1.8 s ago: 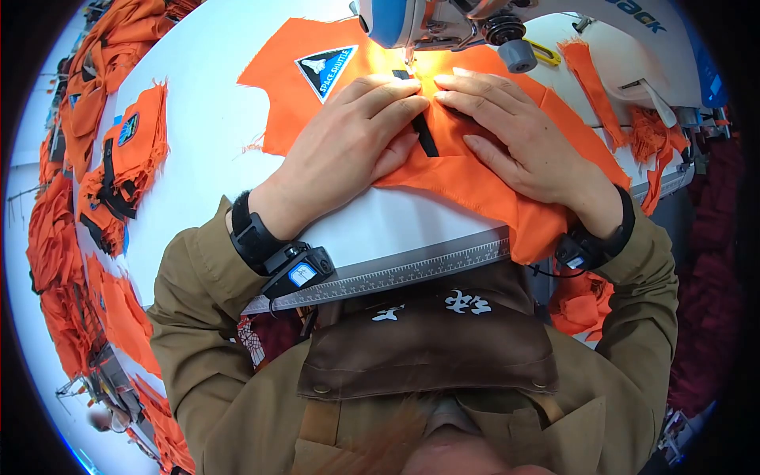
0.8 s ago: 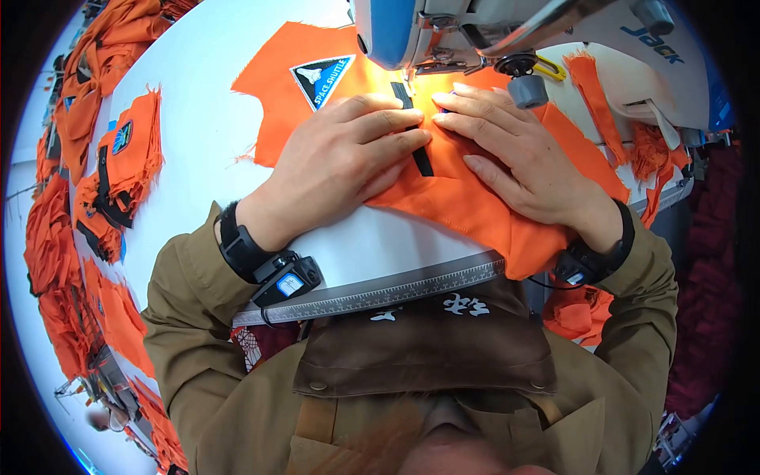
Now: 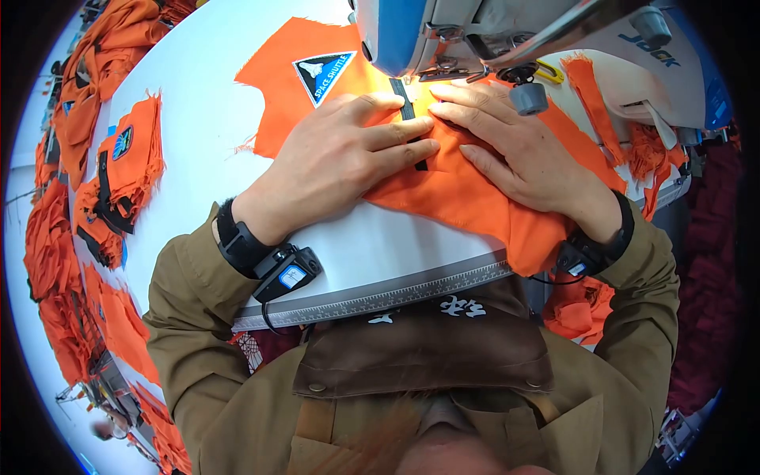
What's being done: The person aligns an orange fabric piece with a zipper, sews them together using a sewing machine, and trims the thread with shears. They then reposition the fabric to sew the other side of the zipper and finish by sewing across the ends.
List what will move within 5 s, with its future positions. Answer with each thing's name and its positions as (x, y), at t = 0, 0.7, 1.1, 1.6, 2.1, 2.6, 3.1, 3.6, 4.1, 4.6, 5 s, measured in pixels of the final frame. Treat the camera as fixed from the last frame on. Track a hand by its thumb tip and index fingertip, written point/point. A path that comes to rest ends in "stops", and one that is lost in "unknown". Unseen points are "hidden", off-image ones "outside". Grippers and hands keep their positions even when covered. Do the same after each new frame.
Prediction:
orange fabric piece with patches and black zipper: (435, 142) (437, 140) (440, 137) (440, 128) (437, 139) (433, 134) (432, 125) (430, 115) (442, 117) (425, 114) (425, 103)
left hand: (390, 166)/(432, 138) (388, 154)/(429, 122) (387, 166)/(435, 132) (377, 179)/(431, 123) (392, 163)/(433, 136) (386, 162)/(431, 126) (385, 154)/(437, 122) (380, 149)/(432, 115) (379, 153)/(429, 121) (378, 154)/(429, 132) (377, 146)/(425, 122)
right hand: (468, 146)/(440, 104) (465, 132)/(435, 108) (466, 132)/(438, 106) (467, 124)/(434, 98) (471, 165)/(440, 115) (468, 187)/(444, 137) (467, 173)/(441, 124) (465, 163)/(442, 114) (578, 128)/(585, 91) (456, 173)/(433, 123) (461, 164)/(432, 116)

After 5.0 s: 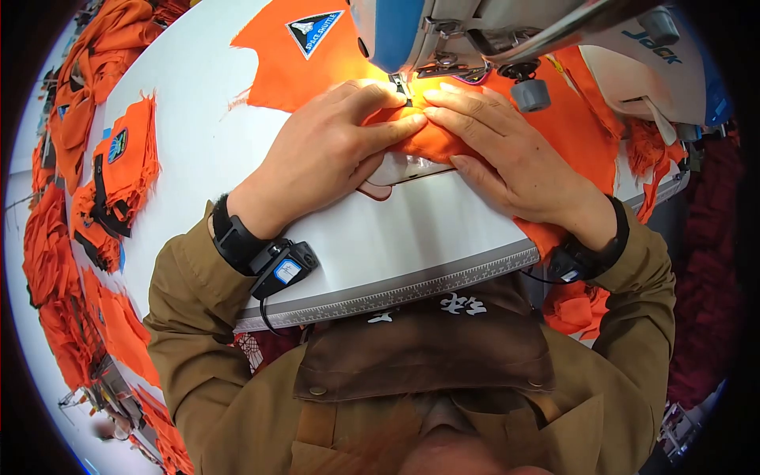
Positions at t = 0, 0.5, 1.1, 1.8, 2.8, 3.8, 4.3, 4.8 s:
orange fabric piece with patches and black zipper: (423, 100) (421, 90) (420, 86) (427, 90) (402, 115) (396, 132) stops
left hand: (374, 144)/(422, 119) (374, 129)/(413, 107) (376, 125)/(416, 105) (372, 111)/(373, 67) (366, 146)/(402, 97) (378, 158)/(417, 110) (383, 164)/(422, 120) (380, 165)/(422, 121)
right hand: (460, 161)/(430, 112) (449, 150)/(427, 97) (448, 146)/(429, 91) (558, 97)/(571, 65) (538, 164)/(522, 109) (464, 142)/(444, 120) (450, 145)/(442, 120) (448, 152)/(438, 118)

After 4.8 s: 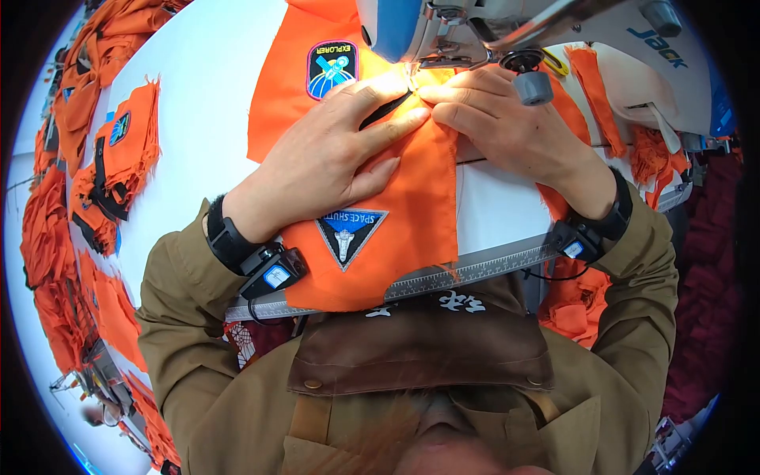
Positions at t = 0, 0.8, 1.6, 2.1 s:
orange fabric piece with patches and black zipper: (399, 128) (398, 122) (397, 114) (398, 113)
left hand: (380, 157)/(424, 114) (381, 148)/(420, 103) (378, 138)/(420, 101) (379, 144)/(422, 103)
right hand: (450, 147)/(440, 112) (454, 119)/(443, 107) stops

